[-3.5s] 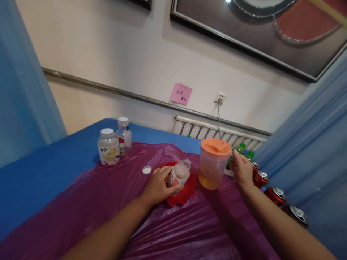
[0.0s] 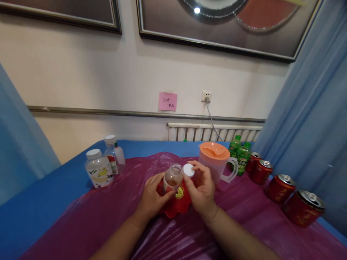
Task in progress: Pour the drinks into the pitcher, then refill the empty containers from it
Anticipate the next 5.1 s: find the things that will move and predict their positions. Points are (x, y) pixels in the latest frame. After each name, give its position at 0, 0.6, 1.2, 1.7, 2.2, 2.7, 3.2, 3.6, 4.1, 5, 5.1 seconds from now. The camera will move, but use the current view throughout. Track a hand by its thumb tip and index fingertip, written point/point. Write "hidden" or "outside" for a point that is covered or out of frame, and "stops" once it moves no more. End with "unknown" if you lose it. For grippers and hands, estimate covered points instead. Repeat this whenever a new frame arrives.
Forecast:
clear bottle with pink and blue label: (171, 181) (174, 184) stops
white cap of pink-label bottle: (189, 170) (182, 178) (185, 179) (186, 183) stops
left hand: (175, 190)/(170, 174) (176, 193)/(174, 175) (178, 194)/(175, 176) (178, 197)/(176, 178) stops
right hand: (186, 178)/(192, 171) (186, 185)/(188, 169) (191, 185)/(190, 168) (191, 189)/(188, 171) (187, 187)/(190, 173) (192, 187)/(192, 169) (190, 185)/(190, 169) (187, 186)/(190, 171) (191, 186)/(190, 170) stops

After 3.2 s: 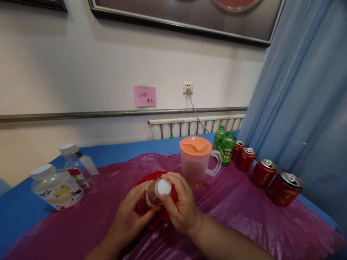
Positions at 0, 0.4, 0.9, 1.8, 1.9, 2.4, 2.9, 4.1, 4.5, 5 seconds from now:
right hand: (164, 197)/(162, 177) (161, 198)/(165, 179) (166, 198)/(164, 178) (168, 198)/(164, 179) (168, 199)/(163, 180) (163, 201)/(165, 181) (166, 203)/(166, 177) (169, 201)/(166, 179) (163, 201)/(168, 183) (170, 202)/(170, 177)

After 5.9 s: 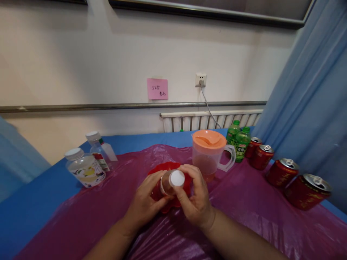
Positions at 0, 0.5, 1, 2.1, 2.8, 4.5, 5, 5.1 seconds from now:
clear bottle with pink and blue label: (167, 184) (167, 184) (167, 185) (167, 184) (174, 181) (250, 159) (253, 162) (253, 162)
white cap of pink-label bottle: (177, 178) (178, 177) (178, 179) (177, 178) (174, 164) (259, 143) (260, 146) (260, 146)
left hand: (171, 194)/(168, 174) (171, 194)/(167, 174) (172, 195)/(168, 175) (172, 195)/(169, 175) (169, 194)/(165, 169) (156, 178)/(157, 168) (123, 172)/(116, 163) (109, 172)/(91, 166)
right hand: (179, 188)/(182, 169) (178, 190)/(184, 167) (179, 190)/(182, 170) (178, 190)/(182, 171) (171, 187)/(179, 163) (244, 153)/(261, 152) (210, 211)/(207, 199) (183, 238)/(172, 233)

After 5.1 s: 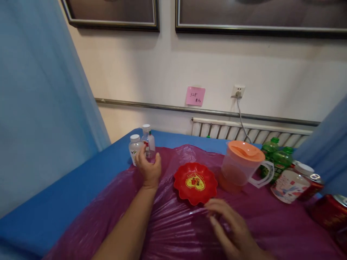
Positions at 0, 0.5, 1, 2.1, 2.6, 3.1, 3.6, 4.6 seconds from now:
clear bottle with yellow fruit label: (136, 149) (136, 149) (136, 149) (136, 149) (138, 149) (144, 142) (187, 157) (202, 170)
white cap of yellow-label bottle: (135, 137) (135, 137) (135, 137) (135, 137) (135, 137) (141, 125) (199, 148) (225, 175)
left hand: (156, 154)/(147, 145) (157, 150)/(155, 145) (165, 150)/(166, 148) (132, 178)/(125, 170) (144, 152)/(137, 150) (152, 146)/(144, 141) (191, 164)/(181, 149) (198, 177)/(203, 164)
right hand: (215, 222)/(207, 214) outside/(178, 240) outside/(177, 239) outside/(182, 252) outside/(181, 256) outside/(183, 258) (208, 217)/(202, 212) (218, 182)/(218, 175)

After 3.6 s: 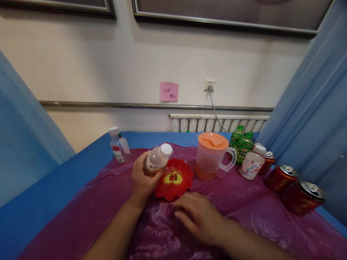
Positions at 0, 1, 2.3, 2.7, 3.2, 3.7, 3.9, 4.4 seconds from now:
clear bottle with yellow fruit label: (157, 160) (175, 168) (177, 169) (176, 169) (174, 166) (164, 164) stops
white cap of yellow-label bottle: (166, 149) (190, 173) (191, 173) (192, 174) (208, 168) (216, 193) (217, 195) (218, 196)
left hand: (163, 166)/(150, 152) (171, 177)/(174, 164) (171, 178)/(175, 163) (170, 178)/(173, 163) (171, 176)/(167, 159) (167, 171)/(160, 161) (168, 172)/(159, 159) (171, 172)/(163, 160)
right hand: (178, 215)/(173, 211) (189, 178)/(189, 172) (191, 177)/(190, 167) (192, 179)/(191, 167) (206, 173)/(207, 162) (214, 193)/(217, 194) (219, 188)/(223, 184) (233, 152)/(229, 160)

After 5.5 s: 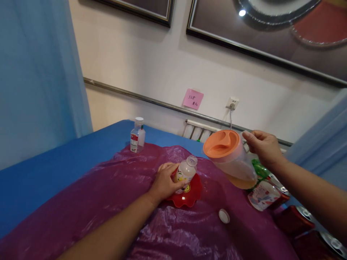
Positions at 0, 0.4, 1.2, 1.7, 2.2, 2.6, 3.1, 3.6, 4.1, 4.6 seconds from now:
right hand: (242, 133)/(251, 145) (236, 132)/(247, 143) (232, 130)/(245, 140) (230, 131)/(244, 140) (231, 130)/(244, 139) (231, 129)/(247, 139) (232, 128)/(248, 137) stops

